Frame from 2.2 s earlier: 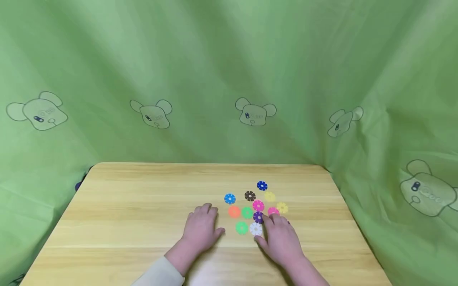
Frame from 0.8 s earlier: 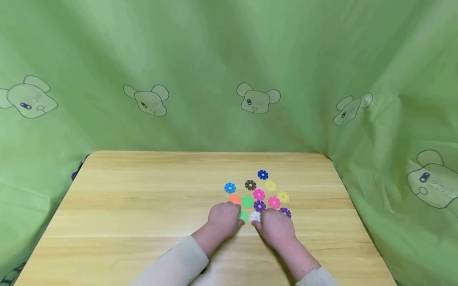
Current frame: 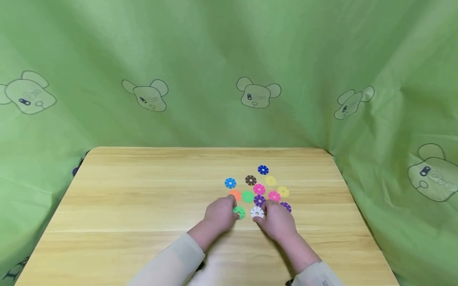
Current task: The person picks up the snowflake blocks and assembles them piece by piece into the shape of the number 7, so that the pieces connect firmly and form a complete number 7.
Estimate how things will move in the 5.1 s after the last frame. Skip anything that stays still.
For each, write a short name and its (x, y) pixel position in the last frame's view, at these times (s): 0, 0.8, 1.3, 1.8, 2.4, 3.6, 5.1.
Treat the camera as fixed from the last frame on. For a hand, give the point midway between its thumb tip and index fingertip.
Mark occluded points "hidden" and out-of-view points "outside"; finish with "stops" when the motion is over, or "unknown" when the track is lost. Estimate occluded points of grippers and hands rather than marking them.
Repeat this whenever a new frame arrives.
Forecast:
green snowflake block: (240, 213) (237, 216) (232, 214) (231, 211) (231, 212) (231, 218) (221, 218)
white snowflake block: (257, 212) (256, 214) (250, 214) (246, 214) (243, 214) (241, 218) (235, 220)
left hand: (248, 212) (245, 215) (241, 213) (239, 211) (239, 211) (239, 217) (244, 218)
right hand: (268, 215) (268, 213) (263, 213) (258, 214) (256, 215) (254, 218) (249, 221)

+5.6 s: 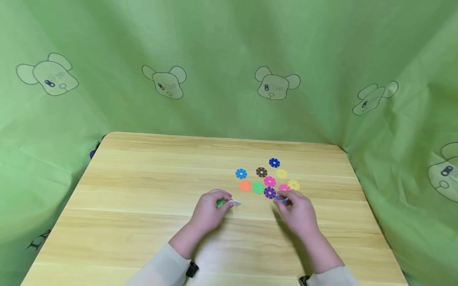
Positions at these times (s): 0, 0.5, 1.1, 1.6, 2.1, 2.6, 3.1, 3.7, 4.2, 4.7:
purple snowflake block: (295, 201) (295, 201) (294, 201) (295, 201) (296, 201) (292, 203) (287, 202) (275, 201) (265, 201) (257, 203)
right hand: (287, 197) (302, 193) (305, 199) (306, 200) (305, 201) (306, 202) (301, 198) (288, 198) (279, 199) (272, 199)

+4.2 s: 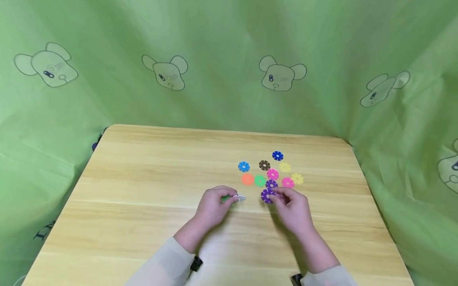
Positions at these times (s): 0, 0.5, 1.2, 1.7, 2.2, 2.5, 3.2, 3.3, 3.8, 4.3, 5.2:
purple snowflake block: (268, 195) (260, 197) (255, 197) (253, 198) (254, 199) (255, 200) (255, 200) (254, 200) (252, 203) (252, 203) (246, 199)
left hand: (249, 196) (250, 196) (250, 196) (252, 196) (253, 197) (255, 198) (257, 198) (256, 198) (256, 200) (257, 201) (251, 198)
right hand: (282, 193) (275, 193) (270, 194) (268, 195) (269, 195) (270, 195) (270, 196) (269, 196) (266, 200) (267, 198) (299, 184)

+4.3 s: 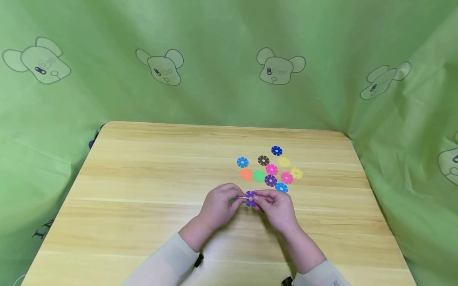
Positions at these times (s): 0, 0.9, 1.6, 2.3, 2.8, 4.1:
white snowflake block: (244, 198) (236, 193) stops
right hand: (266, 194) (298, 179) (295, 187) stops

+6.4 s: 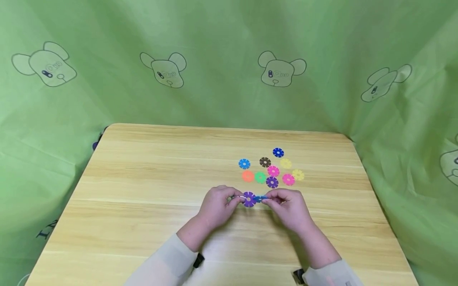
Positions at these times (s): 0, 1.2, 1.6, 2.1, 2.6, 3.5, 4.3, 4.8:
light blue snowflake block: (260, 199) (257, 199) (256, 202) (252, 201) stops
right hand: (274, 199) (271, 200) (269, 202) (295, 180) stops

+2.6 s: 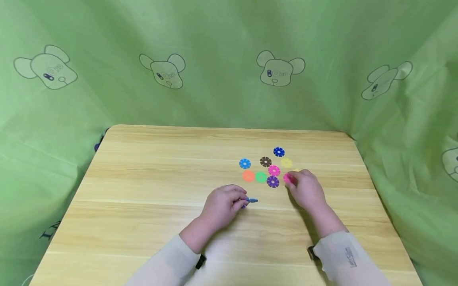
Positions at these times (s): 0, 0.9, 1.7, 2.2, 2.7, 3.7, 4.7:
pink snowflake block: (289, 179) (289, 178) (289, 179) (288, 183) (282, 182) (273, 185) (260, 193)
right hand: (298, 177) (299, 176) (299, 177) (298, 179) (295, 178) (286, 181) (272, 188)

